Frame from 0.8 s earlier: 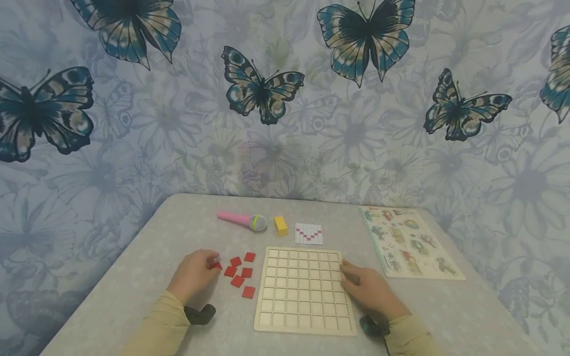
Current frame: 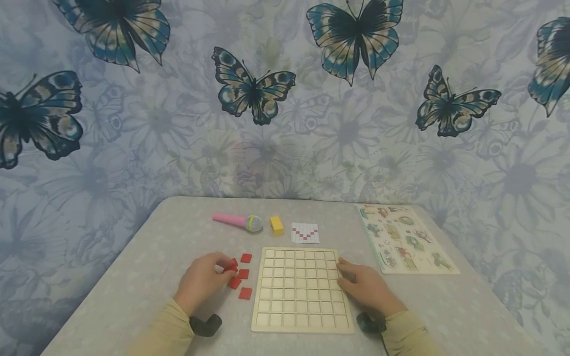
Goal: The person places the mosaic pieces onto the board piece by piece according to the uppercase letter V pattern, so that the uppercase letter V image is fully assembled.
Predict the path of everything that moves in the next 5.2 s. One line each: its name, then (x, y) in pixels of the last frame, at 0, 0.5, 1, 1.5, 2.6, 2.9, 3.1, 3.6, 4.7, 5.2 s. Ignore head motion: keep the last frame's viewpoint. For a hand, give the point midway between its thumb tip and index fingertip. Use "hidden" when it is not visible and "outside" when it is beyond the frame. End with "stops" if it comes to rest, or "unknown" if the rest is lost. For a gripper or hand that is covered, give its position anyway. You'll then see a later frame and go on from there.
red square mosaic tile: (232, 266) (276, 296) (298, 311) (300, 310) stops
red square mosaic tile: (232, 263) (232, 263) (232, 263) (232, 263) (232, 263) (232, 263) (232, 263) (232, 263) (234, 257) (271, 278)
left hand: (227, 270) (270, 297) (294, 314) (294, 314) (294, 298) (243, 252) (222, 252) (227, 258) (230, 259) (265, 282)

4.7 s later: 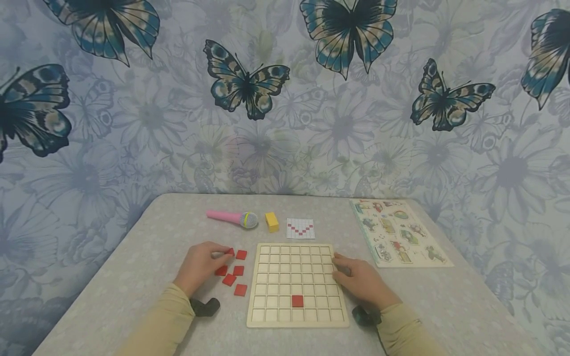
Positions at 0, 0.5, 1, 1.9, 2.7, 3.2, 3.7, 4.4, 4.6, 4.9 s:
red square mosaic tile: (229, 253) (266, 274) (285, 288) stops
left hand: (225, 255) (260, 277) (279, 292) (280, 293) (281, 293) (256, 258) (235, 252) stops

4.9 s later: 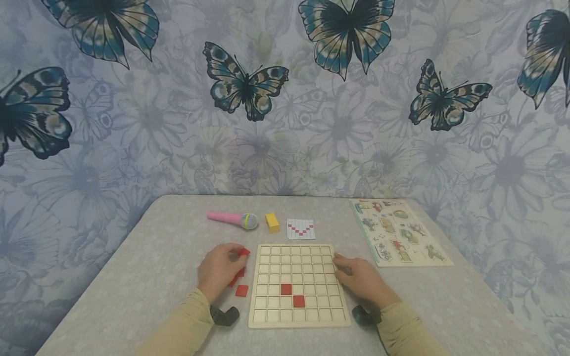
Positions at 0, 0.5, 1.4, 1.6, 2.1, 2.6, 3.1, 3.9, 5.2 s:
red square mosaic tile: (244, 253) (271, 270) (274, 278) stops
left hand: (238, 253) (264, 272) (266, 282) (266, 280) (266, 280) (265, 280) (259, 270) (214, 260) (216, 269)

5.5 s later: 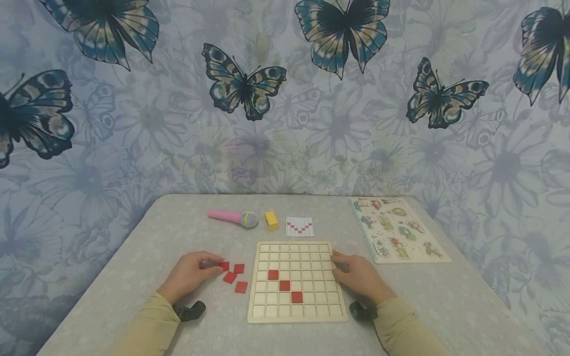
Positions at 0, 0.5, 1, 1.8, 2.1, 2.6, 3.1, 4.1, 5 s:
red square mosaic tile: (224, 266) (232, 264) (260, 266) stops
left hand: (216, 265) (226, 263) (252, 267) (256, 269) (255, 269) (254, 269) (254, 268) (235, 254) (234, 265)

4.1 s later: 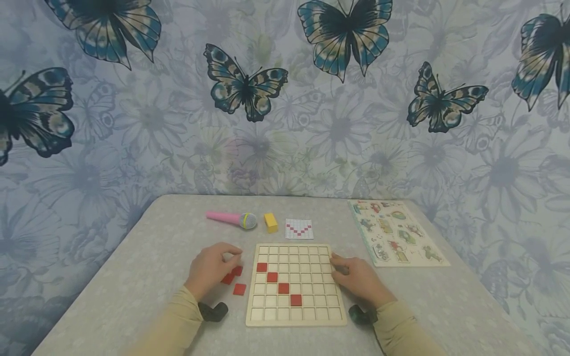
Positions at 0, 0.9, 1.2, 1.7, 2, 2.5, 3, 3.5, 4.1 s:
red square mosaic tile: (237, 270) (237, 269) (237, 268) (239, 267) (240, 266) (242, 267) (251, 269) (273, 273) (304, 286)
left hand: (234, 256) (232, 267) (232, 267) (232, 266) (234, 266) (235, 267) (244, 269) (267, 276) (297, 288)

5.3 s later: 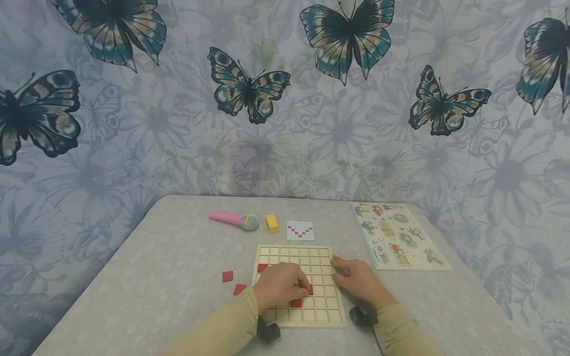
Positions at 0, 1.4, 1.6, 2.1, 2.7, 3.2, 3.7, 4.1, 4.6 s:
red square mosaic tile: (227, 276) (228, 276) (228, 275) (229, 274) (229, 275) (231, 276) (235, 272) (268, 274) (306, 278)
left hand: (301, 293) (219, 275) (219, 275) (221, 274) (222, 275) (224, 276) (231, 272) (261, 275) (301, 277)

